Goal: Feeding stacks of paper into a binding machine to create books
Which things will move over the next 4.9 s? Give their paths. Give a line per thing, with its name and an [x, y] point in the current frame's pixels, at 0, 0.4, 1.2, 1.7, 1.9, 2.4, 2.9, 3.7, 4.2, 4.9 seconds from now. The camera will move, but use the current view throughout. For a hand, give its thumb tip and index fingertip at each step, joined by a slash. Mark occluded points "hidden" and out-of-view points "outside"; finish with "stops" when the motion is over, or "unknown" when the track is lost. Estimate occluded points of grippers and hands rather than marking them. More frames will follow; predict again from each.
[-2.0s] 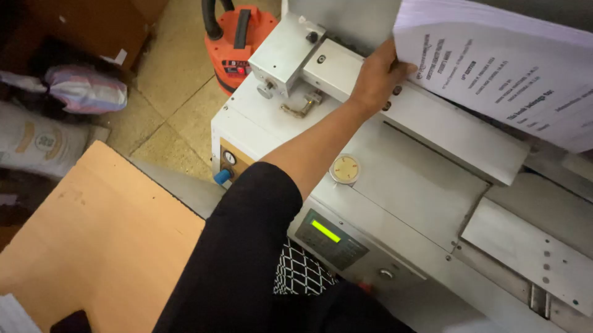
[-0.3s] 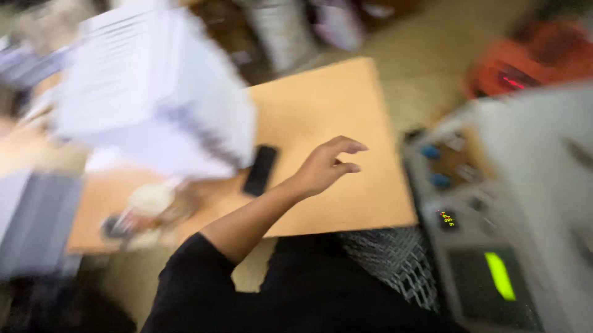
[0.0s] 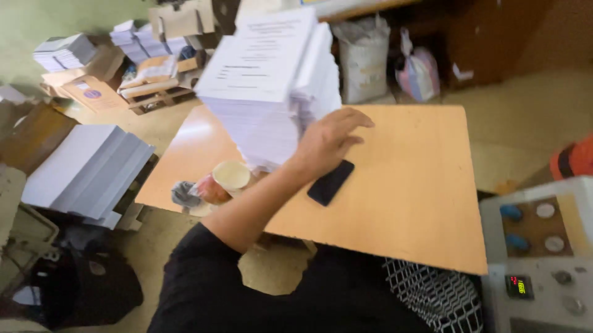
stack of printed pages: [259, 56] [267, 54] [300, 136] [353, 160] [368, 226] [369, 201] [347, 185] [346, 172] [379, 238] [419, 226]
left hand: [367, 140]/[371, 125] [263, 127]/[259, 65] [237, 112]/[253, 113] [348, 197]/[313, 180] [350, 253]/[338, 235] [341, 217]/[338, 203] [341, 206]/[343, 198] [350, 198]/[343, 192] [348, 240]/[357, 232] [338, 196]/[333, 176]

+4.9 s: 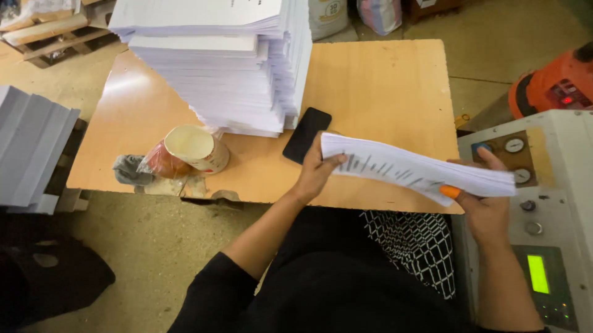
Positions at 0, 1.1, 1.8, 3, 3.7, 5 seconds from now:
stack of printed pages: [412, 171] [413, 172] [394, 164] [391, 160] stops
left hand: [343, 154]/[335, 131] [346, 167]/[341, 150] [344, 175]/[346, 168] [349, 167]/[349, 156] stops
right hand: [446, 188]/[479, 151] [441, 188]/[460, 178] [434, 195]/[454, 175] [436, 192]/[442, 182] stops

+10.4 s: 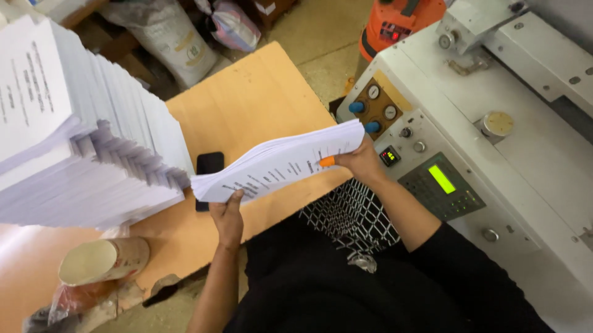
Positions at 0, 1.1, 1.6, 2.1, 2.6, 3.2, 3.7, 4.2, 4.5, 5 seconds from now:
stack of printed pages: [281, 163] [291, 161] [294, 159] [287, 165] [290, 163] [293, 165] [289, 152] [256, 98] [254, 99] [252, 93]
left hand: [242, 189]/[232, 177] [243, 187]/[222, 176] [240, 193]/[223, 179] [214, 196]/[196, 175] [222, 197]/[214, 184] [252, 199]/[251, 196] [250, 192]/[243, 183] [236, 136]/[221, 134] [229, 135]/[207, 128] [224, 130]/[198, 105]
right hand: [319, 165]/[324, 146] [320, 162]/[329, 137] [318, 162]/[323, 144] [320, 159]/[329, 136] [321, 162]/[329, 136] [329, 170]/[328, 150] [323, 165]/[327, 140] [282, 105]/[292, 86] [281, 97]/[293, 69] [255, 96]/[250, 80]

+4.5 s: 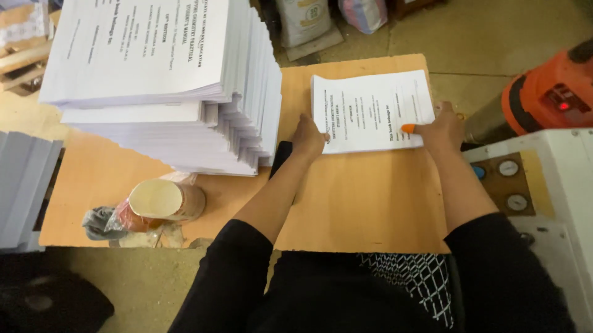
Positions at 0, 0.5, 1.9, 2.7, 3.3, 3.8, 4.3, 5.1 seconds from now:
stack of printed pages: [139, 48] [139, 48] [139, 29] [386, 266] [387, 252] [374, 240] [361, 175] [346, 187]
left hand: [329, 137]/[310, 119] [329, 133]/[316, 96] [159, 75]/[169, 80] outside [344, 302]/[329, 264] [350, 274]/[334, 245] [336, 223]/[321, 190] [326, 227]/[314, 209]
right hand: [404, 125]/[435, 101] [377, 110]/[380, 90] [356, 253]/[366, 202] [474, 308]/[512, 301] [417, 313]/[418, 298] [393, 294]/[410, 263] [407, 251]/[440, 217] [403, 245]/[408, 225]

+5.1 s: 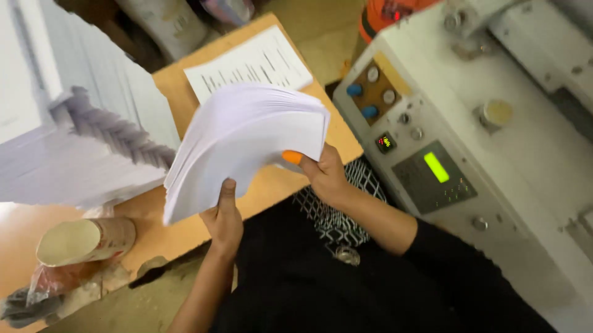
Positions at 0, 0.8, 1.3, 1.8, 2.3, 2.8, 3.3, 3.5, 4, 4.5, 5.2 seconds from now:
stack of printed pages: [246, 143] [286, 186] [278, 141] [283, 155] [288, 148] [288, 143] [293, 164] [291, 166] [287, 158] [276, 128] [284, 147]
left hand: [232, 176]/[216, 167] [273, 217]/[279, 203] [189, 174]/[185, 150] [214, 179]/[200, 166] [227, 181]/[214, 167] [239, 184]/[226, 173] [257, 191]/[248, 185] [256, 191]/[246, 184] [243, 185]/[232, 172] [216, 170]/[204, 159] [232, 177]/[226, 168]
right hand: [291, 155]/[287, 138] [339, 165]/[323, 175] [326, 156]/[328, 129] [319, 144]/[329, 121] [315, 141]/[327, 119] [308, 141]/[323, 111] [240, 186]/[243, 149] [263, 165]/[268, 128] [342, 138]/[342, 115] [322, 127]/[325, 105] [321, 147]/[316, 125]

